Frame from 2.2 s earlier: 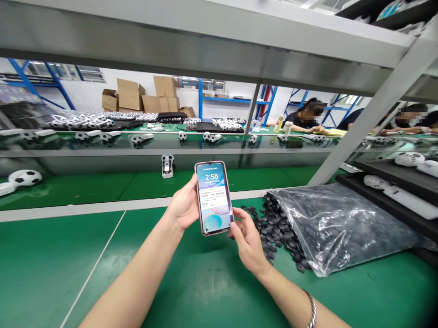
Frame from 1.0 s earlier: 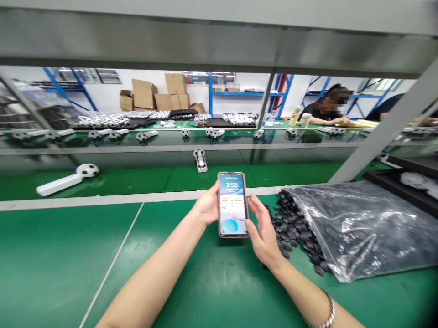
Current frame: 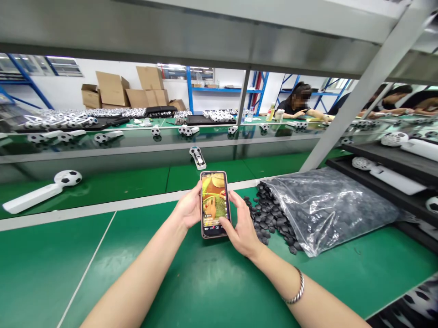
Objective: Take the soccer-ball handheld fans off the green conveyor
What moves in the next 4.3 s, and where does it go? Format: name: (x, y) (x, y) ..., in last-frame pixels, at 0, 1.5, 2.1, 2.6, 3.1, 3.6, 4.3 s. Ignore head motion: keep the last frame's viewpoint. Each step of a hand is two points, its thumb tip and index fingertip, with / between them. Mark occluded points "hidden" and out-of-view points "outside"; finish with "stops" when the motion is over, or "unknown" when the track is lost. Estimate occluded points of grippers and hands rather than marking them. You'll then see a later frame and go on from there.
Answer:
smartphone: (216, 204) (204, 195) (208, 200) (212, 203) stops
left hand: (205, 182)/(220, 185) (191, 176)/(205, 177) (197, 179)/(211, 181) (202, 182)/(215, 184) stops
right hand: (222, 219)/(231, 193) (221, 223)/(215, 212) (224, 218)/(219, 204) (226, 213)/(226, 195) (224, 214)/(223, 197) (220, 218)/(219, 199) (226, 212)/(229, 193)

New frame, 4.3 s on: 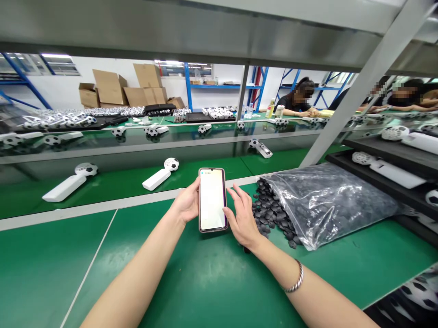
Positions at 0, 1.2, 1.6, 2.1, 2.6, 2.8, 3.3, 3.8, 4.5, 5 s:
smartphone: (213, 200) (217, 205) (224, 213) (226, 215) (223, 210) stops
left hand: (202, 179)/(216, 182) (210, 182)/(223, 185) (220, 189)/(231, 193) (221, 190)/(232, 194) (216, 187)/(228, 189) stops
right hand: (226, 208)/(228, 189) (235, 196)/(239, 184) (242, 193)/(247, 179) (248, 188)/(249, 180) (242, 190)/(242, 182) (240, 192)/(244, 181) (238, 197)/(245, 181) (234, 199)/(244, 181) (238, 194)/(244, 182) (238, 194)/(245, 182)

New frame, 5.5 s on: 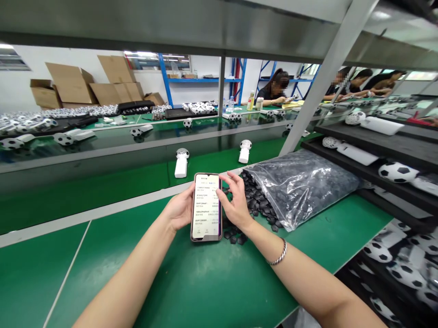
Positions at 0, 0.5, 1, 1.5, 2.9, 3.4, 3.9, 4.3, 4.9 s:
right hand: (219, 192)/(220, 177) (221, 193)/(214, 181) (220, 193)/(213, 181) (218, 194)/(213, 181) (213, 193)/(214, 182) (211, 199)/(212, 180) (213, 196)/(213, 180) stops

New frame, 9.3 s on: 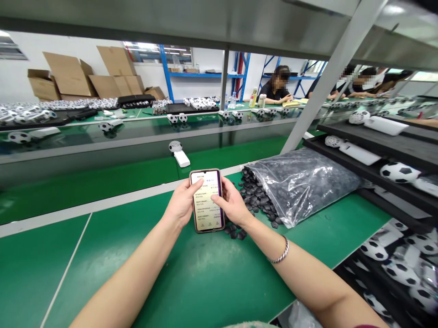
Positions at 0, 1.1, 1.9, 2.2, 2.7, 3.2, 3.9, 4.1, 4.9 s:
left hand: (206, 180)/(206, 178) (190, 175)/(200, 175) (189, 175)/(200, 175) (189, 174)/(200, 175) (189, 175)/(200, 176) (185, 174)/(195, 175) stops

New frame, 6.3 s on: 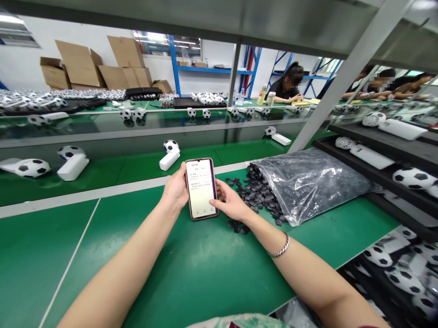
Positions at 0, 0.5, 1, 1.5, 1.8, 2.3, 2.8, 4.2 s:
smartphone: (202, 189) (202, 189) (202, 188) (199, 189) (199, 188) (200, 188) (191, 178) (197, 185)
left hand: (186, 164)/(195, 166) (187, 163)/(195, 165) (186, 164)/(196, 164) (184, 163)/(194, 164) (183, 163)/(192, 165) (183, 164)/(192, 165) (164, 164)/(174, 161) (177, 162)/(186, 162)
right hand: (209, 202)/(209, 180) (209, 202)/(210, 180) (210, 202)/(211, 179) (208, 206)/(209, 180) (208, 208)/(209, 180) (208, 209)/(208, 181) (213, 189)/(208, 182) (205, 206)/(204, 191)

